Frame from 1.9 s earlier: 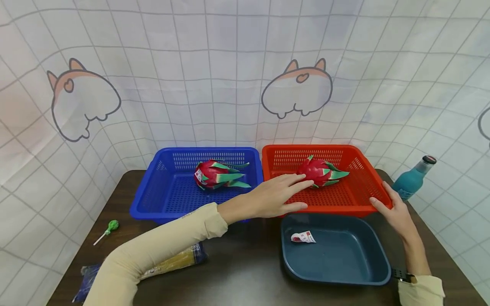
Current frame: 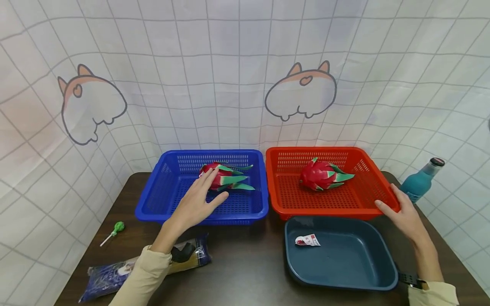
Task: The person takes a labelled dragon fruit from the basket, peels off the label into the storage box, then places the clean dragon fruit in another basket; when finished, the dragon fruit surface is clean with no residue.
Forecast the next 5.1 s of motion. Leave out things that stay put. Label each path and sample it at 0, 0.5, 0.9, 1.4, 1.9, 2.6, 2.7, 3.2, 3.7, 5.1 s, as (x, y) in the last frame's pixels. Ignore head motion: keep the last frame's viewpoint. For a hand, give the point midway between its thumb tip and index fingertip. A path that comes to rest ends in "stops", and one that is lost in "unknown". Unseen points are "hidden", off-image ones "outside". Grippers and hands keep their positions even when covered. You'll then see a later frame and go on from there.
left hand: (223, 180) (206, 182) (203, 183) (196, 186) (180, 188) (165, 192) (163, 192) (161, 193) (158, 194) unknown
right hand: (379, 190) (380, 186) (367, 187) (353, 187) (335, 183) (301, 175) (295, 175) (273, 175) (242, 167) (207, 163)

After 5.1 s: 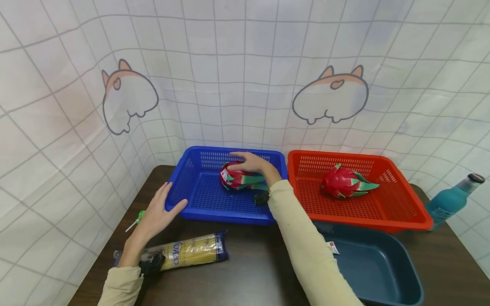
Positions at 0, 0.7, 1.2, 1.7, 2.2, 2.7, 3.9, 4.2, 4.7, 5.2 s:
red dragon fruit with long green leaves: (239, 178) (240, 178) (241, 176) (241, 176) (240, 170) (242, 164) (249, 268) (249, 271) stops
white fruit label sticker: (224, 173) (224, 173) (224, 173) (224, 173) (226, 166) (233, 159) (240, 264) stops
right hand: (229, 161) (231, 168) (233, 165) (234, 165) (234, 158) (243, 150) (246, 242) (248, 246) (250, 246) (254, 245)

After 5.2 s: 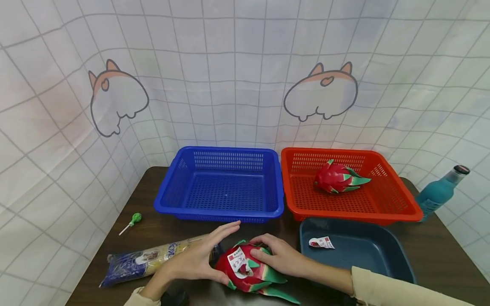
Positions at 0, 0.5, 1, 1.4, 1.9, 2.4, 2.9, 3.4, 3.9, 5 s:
white fruit label sticker: (240, 263) (240, 263) (240, 263) (240, 263) (239, 264) (239, 265) (239, 265) (239, 265) (234, 265) (266, 248)
left hand: (235, 246) (237, 255) stops
right hand: (249, 243) (254, 240) (250, 247) (243, 251) (240, 249) (239, 250) (236, 251) (236, 251) (234, 251) (261, 236)

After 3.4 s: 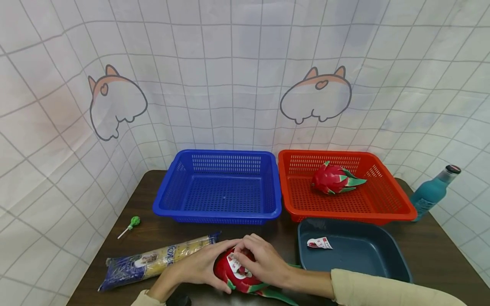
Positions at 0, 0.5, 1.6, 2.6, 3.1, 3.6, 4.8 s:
white fruit label sticker: (237, 266) (233, 266) (265, 249) (327, 277) (321, 276) (318, 274) (329, 276)
right hand: (234, 252) (233, 252) (259, 237) (314, 265) (314, 271) (315, 268) (384, 194)

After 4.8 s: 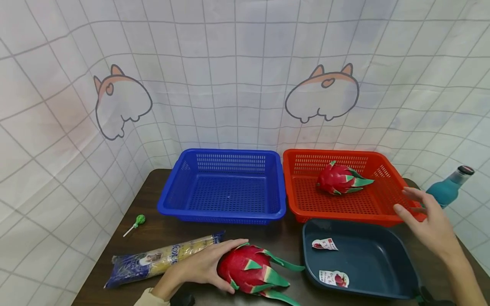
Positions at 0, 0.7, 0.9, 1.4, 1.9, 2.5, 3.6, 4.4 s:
red dragon fruit with long green leaves: (250, 270) (250, 270) (250, 270) (244, 270) (238, 242) (287, 208) (351, 193) (352, 201)
left hand: (241, 258) (241, 259) (241, 259) (236, 260) (229, 238) (276, 206) (346, 190) (341, 203)

